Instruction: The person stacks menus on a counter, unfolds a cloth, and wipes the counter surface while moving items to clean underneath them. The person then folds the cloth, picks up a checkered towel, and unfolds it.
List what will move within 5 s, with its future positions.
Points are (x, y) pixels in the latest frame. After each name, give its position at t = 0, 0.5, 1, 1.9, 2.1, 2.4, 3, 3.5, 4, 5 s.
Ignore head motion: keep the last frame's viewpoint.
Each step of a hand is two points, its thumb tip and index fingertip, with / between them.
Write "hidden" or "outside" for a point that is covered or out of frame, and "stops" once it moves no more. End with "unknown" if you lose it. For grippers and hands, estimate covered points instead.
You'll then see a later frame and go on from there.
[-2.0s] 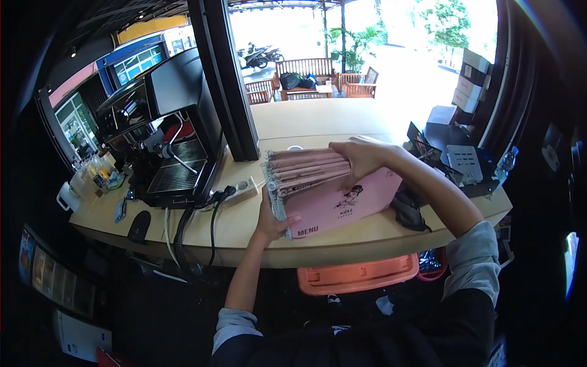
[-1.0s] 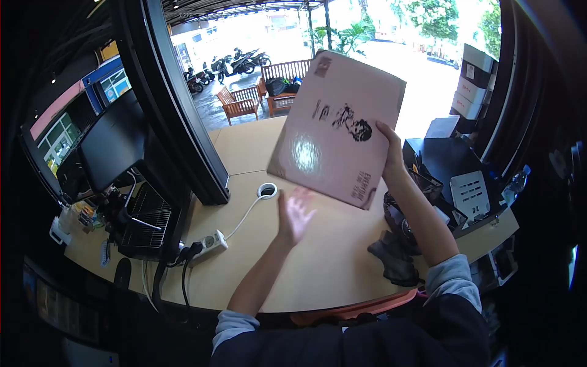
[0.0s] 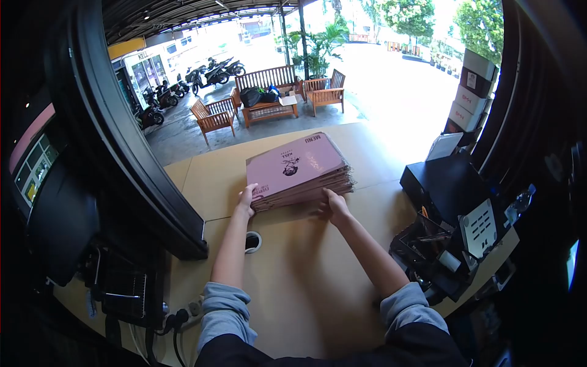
gray cloth: (401, 307) (401, 307) (401, 307) (401, 307) (399, 306) (369, 313) outside outside (287, 364) (287, 316)
left hand: (256, 183)/(261, 184) (259, 177)/(256, 185) (260, 180)/(243, 171) (340, 300)/(343, 273) (367, 322)/(372, 298) (380, 322)/(372, 298) outside outside outside outside/(249, 365)
right hand: (321, 187)/(318, 192) (327, 188)/(338, 182) (316, 214)/(322, 205) (411, 317)/(415, 308) (411, 326)/(421, 317) (390, 334)/(391, 329) outside outside (344, 352)/(342, 349) (329, 351)/(329, 346)

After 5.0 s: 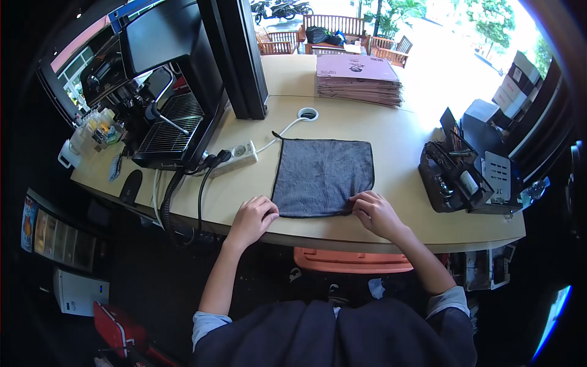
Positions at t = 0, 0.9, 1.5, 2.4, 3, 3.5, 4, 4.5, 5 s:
gray cloth: (324, 177) (351, 142) (252, 173) (324, 144) (373, 139) (305, 112) (357, 120) (340, 113) (331, 118)
white power strip: (231, 159) (233, 156) (225, 141) (227, 149) (231, 159) stops
left hand: (276, 215)/(273, 210) (235, 171)/(231, 147) (225, 155)/(222, 129) (228, 162)/(223, 135) (298, 170)/(293, 144) (301, 165)/(297, 144) stops
right hand: (355, 215)/(356, 210) (337, 150)/(333, 134) (226, 194)/(215, 179) (305, 145)/(307, 128) (359, 135)/(363, 123) (282, 109)/(283, 99) (340, 112)/(345, 100) (331, 111)/(334, 102) (306, 113)/(307, 106)

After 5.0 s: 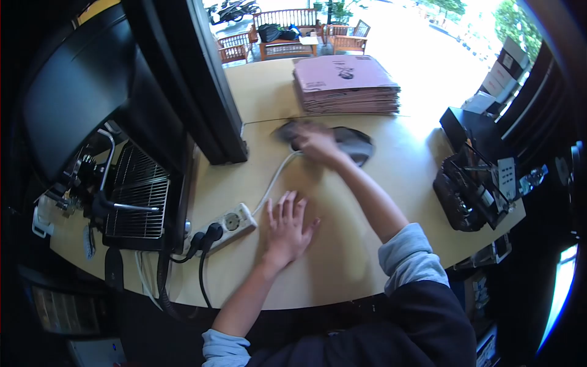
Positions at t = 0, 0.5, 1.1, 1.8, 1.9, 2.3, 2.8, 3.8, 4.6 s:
gray cloth: (328, 143) (404, 152) (405, 177) (251, 264) (237, 277) (390, 265) (331, 247) (497, 234) (475, 243)
white power strip: (223, 228) (223, 228) (233, 227) (219, 210) (221, 213) (228, 232) (224, 237) stops
black mesh desk organizer: (474, 183) (474, 183) (474, 183) (474, 183) (474, 183) (474, 183) (474, 183) (474, 183) (451, 176)
black lace basket with silver bell: (456, 197) (456, 197) (456, 197) (456, 197) (456, 197) (456, 197) (456, 197) (462, 200) (432, 196)
left hand: (315, 220)/(305, 197) (315, 220)/(305, 197) (256, 236)/(241, 208) (223, 238)/(204, 199) (225, 241)/(206, 201) (231, 254)/(218, 216) (331, 262)/(331, 223) (473, 243)/(478, 225) (445, 237)/(445, 233)
right hand: (297, 142)/(295, 131) (384, 151)/(387, 136) (385, 178)/(384, 158) (212, 288)/(199, 270) (210, 310)/(194, 298) (379, 269)/(385, 246) (312, 237)/(316, 212) (499, 246)/(502, 236) (472, 223)/(476, 213)

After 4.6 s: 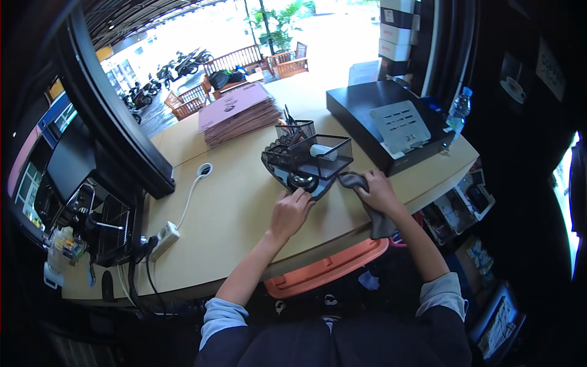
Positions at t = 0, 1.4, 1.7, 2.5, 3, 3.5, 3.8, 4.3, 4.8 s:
black mesh desk organizer: (312, 149) (205, 142) (192, 159) stops
black lace basket with silver bell: (296, 172) (275, 164) stops
black pen: hidden (171, 176) (171, 176) (171, 176) (137, 157) (140, 158) (142, 158) hidden hidden
left hand: (313, 203)/(308, 199) (219, 214)/(213, 205) (218, 213)/(213, 205) (218, 213)/(214, 205) (218, 213)/(214, 206) (218, 216)/(213, 204) (218, 217)/(211, 203) (218, 213)/(214, 204) (218, 213)/(215, 206)
right hand: (360, 182)/(364, 171) (222, 123)/(226, 130) (205, 136)/(208, 145) (222, 175)/(231, 164) (184, 138)/(185, 138) (165, 149)/(166, 146) (163, 152)/(166, 149) (168, 157)/(165, 151) (183, 167)/(179, 157)

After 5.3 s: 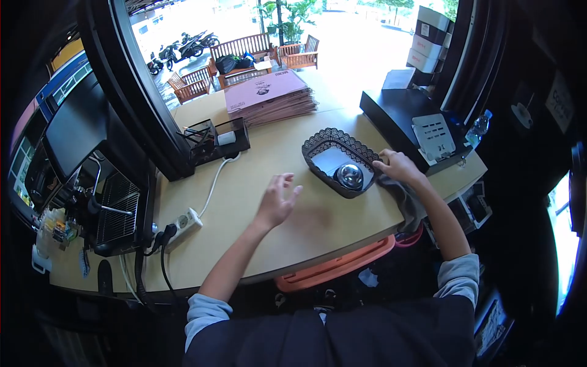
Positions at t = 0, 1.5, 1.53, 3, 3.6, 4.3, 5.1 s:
gray cloth: (406, 204) (307, 146) (298, 149) (313, 177) (389, 175) (384, 173) (377, 156)
black lace basket with silver bell: (340, 162) (221, 176) (222, 175) (263, 160) (313, 142) (343, 116) (345, 115)
left hand: (300, 189)/(290, 175) (197, 198)/(202, 198) (197, 197)/(203, 197) (241, 177)/(246, 175) (306, 152)/(288, 151) (353, 131)/(351, 127) (318, 187)/(311, 161)
right hand: (379, 160)/(386, 155) (289, 151)/(292, 137) (283, 156)/(284, 142) (296, 188)/(290, 169) (379, 179)/(384, 162) (372, 176)/(377, 160) (364, 157)/(364, 145)

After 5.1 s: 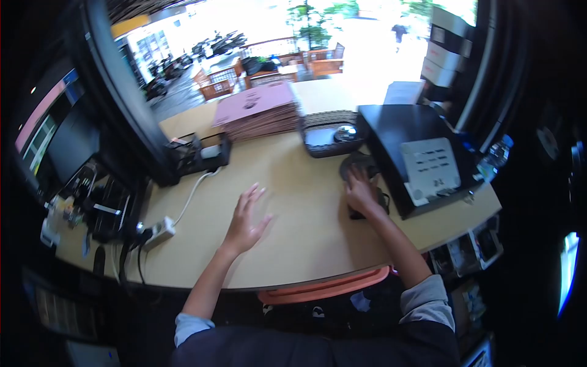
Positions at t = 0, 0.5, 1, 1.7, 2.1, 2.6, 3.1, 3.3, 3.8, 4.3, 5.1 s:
gray cloth: (363, 183) (286, 162) (206, 248) (275, 266) (230, 261) (366, 220) (372, 248) (335, 261) (396, 289) (226, 329) (183, 346)
left hand: (270, 218)/(264, 190) (174, 284)/(161, 270) (150, 313)/(138, 301) (173, 306)/(165, 291) (209, 291)/(200, 276) (257, 276)/(241, 257) (255, 277)/(242, 259) (253, 277)/(241, 260) (262, 290)/(257, 275) (205, 313)/(205, 301) (145, 334)/(137, 329)
right hand: (343, 185)/(348, 170) (272, 167)/(273, 153) (197, 257)/(193, 241) (267, 276)/(269, 259) (215, 283)/(211, 260) (349, 215)/(367, 199) (352, 261)/(356, 247) (340, 273)/(337, 262) (429, 279)/(422, 260) (250, 347)/(238, 335) (204, 334)/(215, 330)

